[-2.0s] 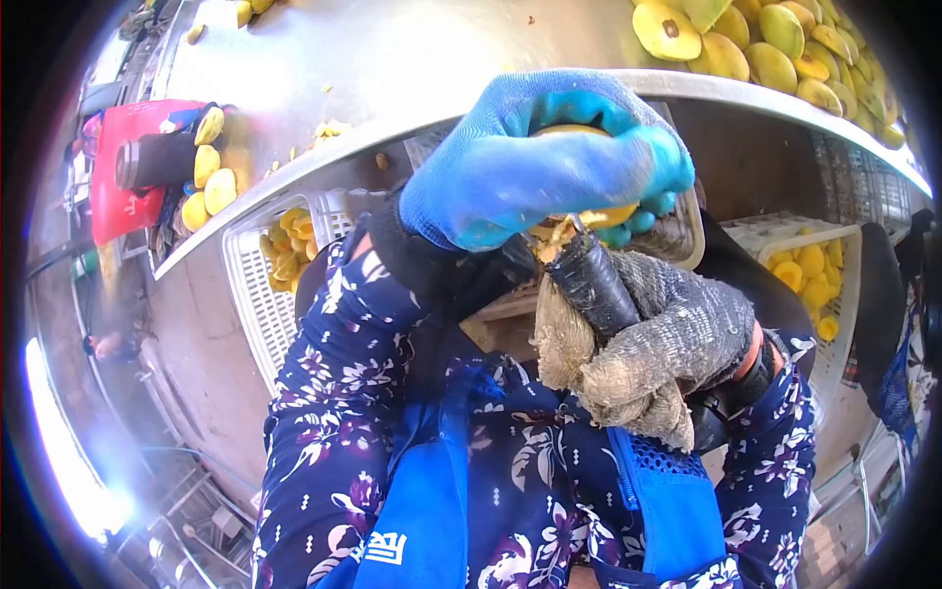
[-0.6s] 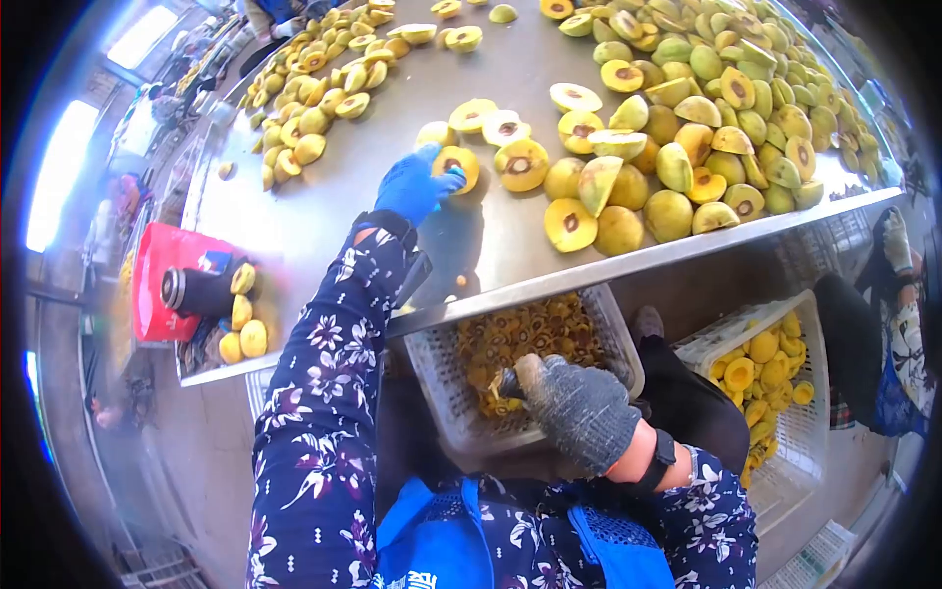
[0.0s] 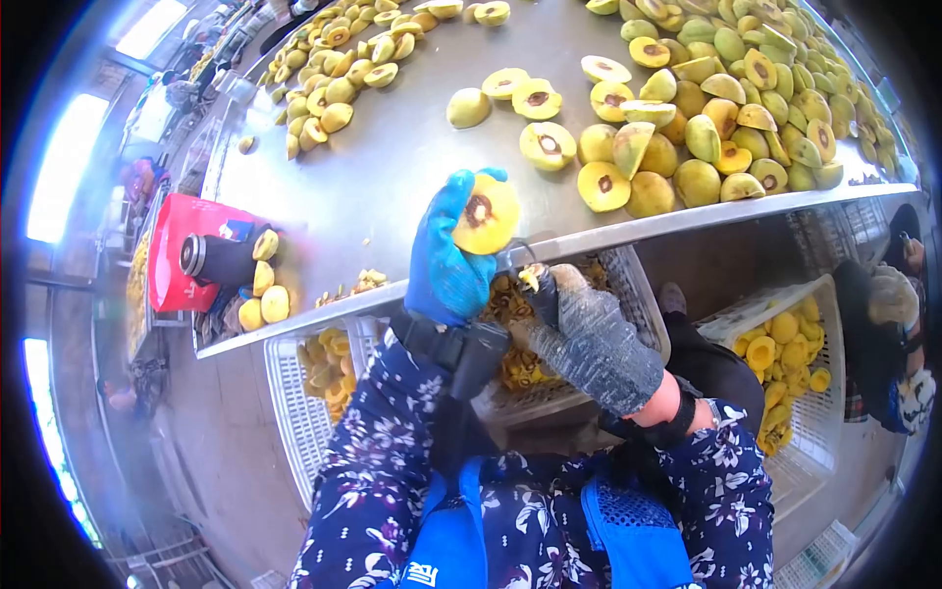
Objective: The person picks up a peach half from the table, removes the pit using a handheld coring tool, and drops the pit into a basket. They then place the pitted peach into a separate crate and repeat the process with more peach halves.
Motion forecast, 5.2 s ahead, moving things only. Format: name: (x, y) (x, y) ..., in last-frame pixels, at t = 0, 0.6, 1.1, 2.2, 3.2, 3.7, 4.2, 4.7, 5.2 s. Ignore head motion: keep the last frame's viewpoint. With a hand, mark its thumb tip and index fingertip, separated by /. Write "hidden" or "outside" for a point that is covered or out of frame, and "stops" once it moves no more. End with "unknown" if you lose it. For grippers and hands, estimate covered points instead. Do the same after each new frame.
black-handled coring tool: (539, 290) (563, 250) (538, 267) (519, 298) (517, 341) (523, 323) (541, 348) (552, 304) (566, 261)
yellow peach half: (484, 215) (520, 231) (508, 239) (517, 264) (515, 290) (511, 279) (320, 320) hidden hidden
yellow peach half: (548, 146) (548, 146) (548, 146) (548, 146) (548, 146) (548, 146) (548, 146) (543, 143) (506, 175)
peach pit: hidden hidden hidden hidden hidden (512, 291) (513, 347) hidden hidden
left hand: (463, 187)/(485, 173) (479, 218)/(495, 191) (463, 212)/(501, 192) (501, 233)/(514, 209) (502, 256)/(543, 246) (496, 234)/(533, 235) (347, 320)/(346, 298) (549, 153)/(524, 133) (498, 151)/(514, 144)
right hand: (516, 325)/(537, 283) (528, 283)/(540, 248) (529, 293)/(538, 264) (506, 328)/(517, 293) (511, 398)/(494, 387) (523, 348)/(519, 313) (558, 344)/(558, 341) (578, 313)/(573, 306) (542, 294)/(551, 249)

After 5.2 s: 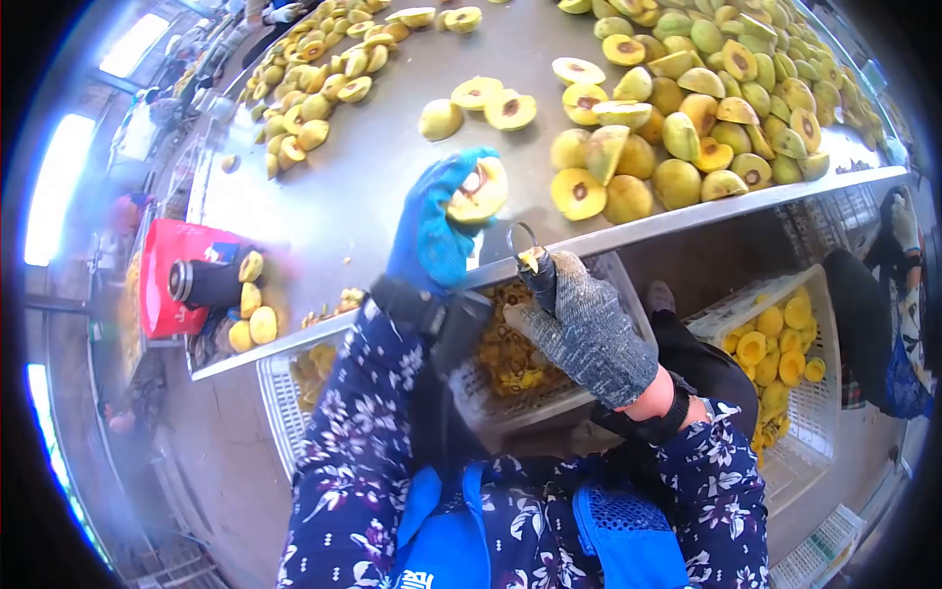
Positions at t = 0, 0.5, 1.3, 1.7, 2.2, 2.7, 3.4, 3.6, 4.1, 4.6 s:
black-handled coring tool: (537, 277) (504, 285) (499, 310) (502, 316) (498, 315) (508, 349) (508, 360) (506, 371) (518, 367) (517, 352)
yellow peach half: (477, 190) (462, 268) (473, 288) (485, 295) (484, 292) (491, 320) (483, 313) (485, 317) (469, 290) hidden
left hand: (464, 168)/(482, 159) (426, 230)/(468, 207) (436, 251)/(475, 225) (448, 257)/(482, 231) (461, 259)/(481, 233) (491, 281)/(523, 280) (505, 295)/(534, 288) (515, 311)/(539, 305) (441, 242)/(497, 241) (344, 237)/(321, 198)
right hand: (514, 312)/(522, 266) (487, 317)/(498, 276) (488, 348)/(499, 301) (486, 351)/(498, 306) (482, 351)/(492, 304) (493, 394)/(496, 357) (491, 403)/(488, 372) (495, 399)/(492, 368) (511, 381)/(507, 350) (546, 351)/(546, 344)

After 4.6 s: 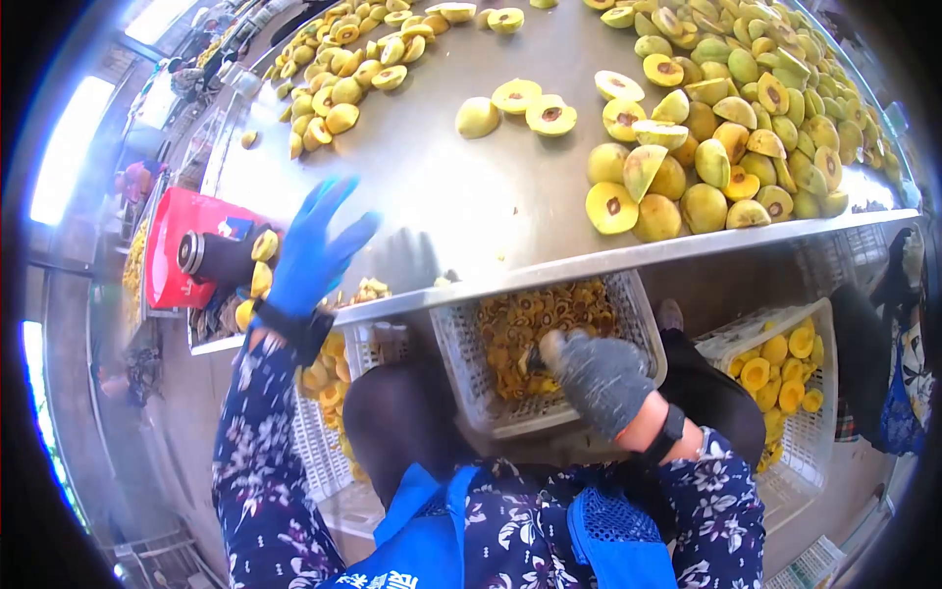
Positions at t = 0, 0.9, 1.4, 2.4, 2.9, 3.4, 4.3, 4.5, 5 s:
black-handled coring tool: (537, 358) (561, 319) (545, 300) (539, 340) (539, 356) (545, 368) (536, 318) stops
yellow peach half: (517, 97) (480, 198) (515, 274) (527, 299) (523, 296) (248, 329) hidden hidden hidden
yellow-green peach half: (477, 118) (477, 118) (477, 118) (477, 118) (477, 118) (477, 118) (471, 245) (491, 277) (507, 302)
left hand: (374, 226)/(353, 182) (492, 198)/(494, 178) (480, 219)/(529, 221) (512, 236)/(557, 266) (482, 227)/(549, 254) (320, 306)/(313, 286) (440, 205)/(498, 212) (471, 222)/(529, 243) (501, 244)/(544, 279)
right hand: (566, 359)/(566, 353) (544, 348)/(558, 318) (535, 323)/(546, 302) (525, 376)/(524, 350) (527, 383)/(524, 345) (570, 367)/(569, 362) (533, 346)/(542, 318) (542, 339)/(551, 313) (562, 330)/(558, 320)

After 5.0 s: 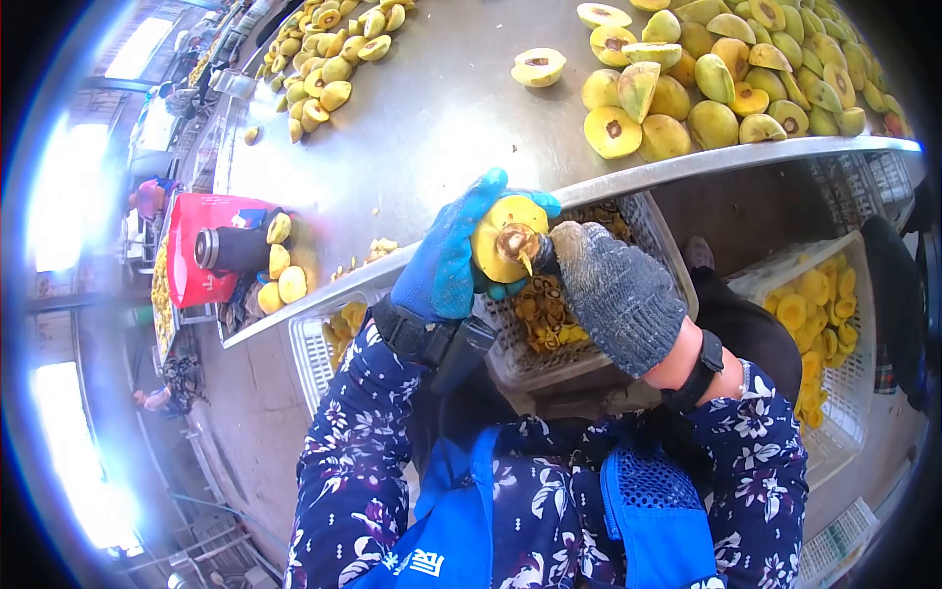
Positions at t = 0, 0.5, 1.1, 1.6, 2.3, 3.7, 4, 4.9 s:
black-handled coring tool: (542, 253) (551, 244) (552, 273) (548, 292) (548, 303) (541, 318) (553, 318) (552, 301)
yellow-green peach half: (509, 239) (524, 202) (537, 234) (533, 247) (531, 269) (529, 272) (539, 276) (539, 251)
left hand: (487, 174)/(542, 207) (485, 170)/(522, 139) (530, 184)/(552, 173) (558, 225)/(573, 224) (557, 232)/(577, 229) (533, 219)/(571, 225) (548, 226)/(581, 235) (504, 183)/(579, 195)
right hand: (569, 261)/(565, 250) (539, 276)/(547, 229) (538, 313)/(539, 266) (534, 326)/(524, 267) (525, 350)/(527, 333) (524, 376)/(522, 362) (536, 372)/(534, 353) (548, 362)/(539, 361)

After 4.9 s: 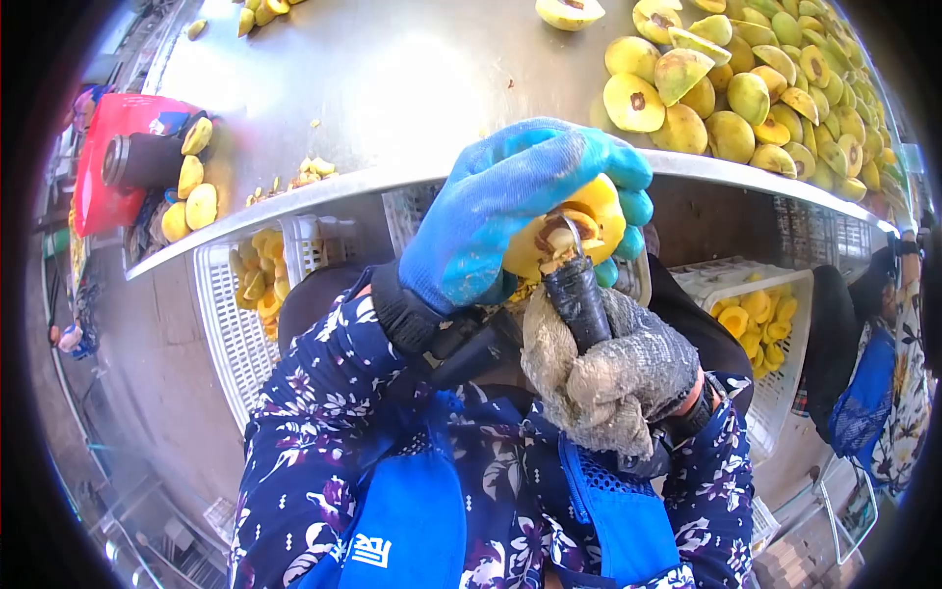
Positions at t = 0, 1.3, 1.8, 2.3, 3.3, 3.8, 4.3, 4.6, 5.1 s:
black-handled coring tool: (577, 296) (557, 280) (567, 251) (607, 192) (533, 186) (532, 203) (540, 256) (541, 268) (540, 289)
yellow peach half: (568, 12) (568, 12) (585, 18) (547, 74) (540, 144) (551, 159) (566, 209) (563, 204) (529, 200)
left hand: (572, 126)/(629, 169) (248, 204)/(243, 168) (588, 30)/outside (540, 41)/(557, 46) (481, 71)/(549, 81) (497, 84)/(550, 90) (572, 148)/(587, 166) (587, 183)/(589, 183) (581, 219)/(583, 207)
right hand: (573, 382)/(540, 366) (602, 298)/(589, 267) (573, 273)/(584, 254) (564, 229)/(582, 177) (524, 214)/(536, 178) (500, 241)/(515, 175) (512, 302)/(521, 247) (517, 318)/(514, 266) (516, 349)/(505, 323)

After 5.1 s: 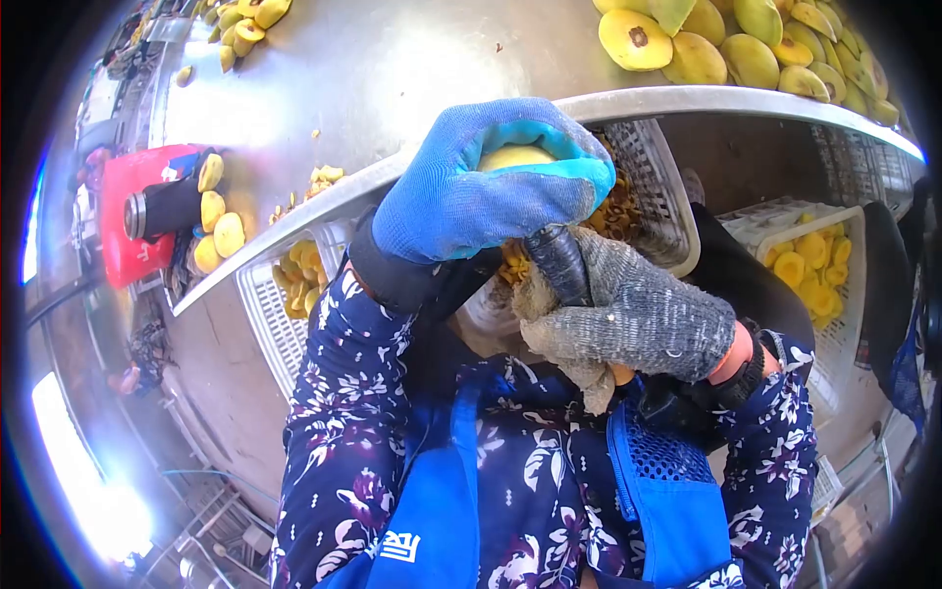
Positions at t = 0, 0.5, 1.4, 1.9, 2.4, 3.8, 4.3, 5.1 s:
black-handled coring tool: (558, 262) (554, 260) (528, 266) (538, 263) (831, 31) outside hidden hidden
yellow peach half: (518, 166) (518, 162) (457, 210) (238, 279) hidden hidden hidden hidden
bunch of peach halves: hidden hidden (688, 7) (688, 7) (688, 7) (573, 28) (605, 19) (605, 19)
left hand: (584, 177)/(588, 162) (589, 165)/(587, 148) (403, 90)/(520, 107) (230, 250)/(233, 229) outside outside unknown
right hand: (535, 334)/(526, 305) (531, 322)/(526, 288) (535, 273)/(526, 240) (562, 262)/(561, 258) (825, 47)/(830, 32) outside unknown

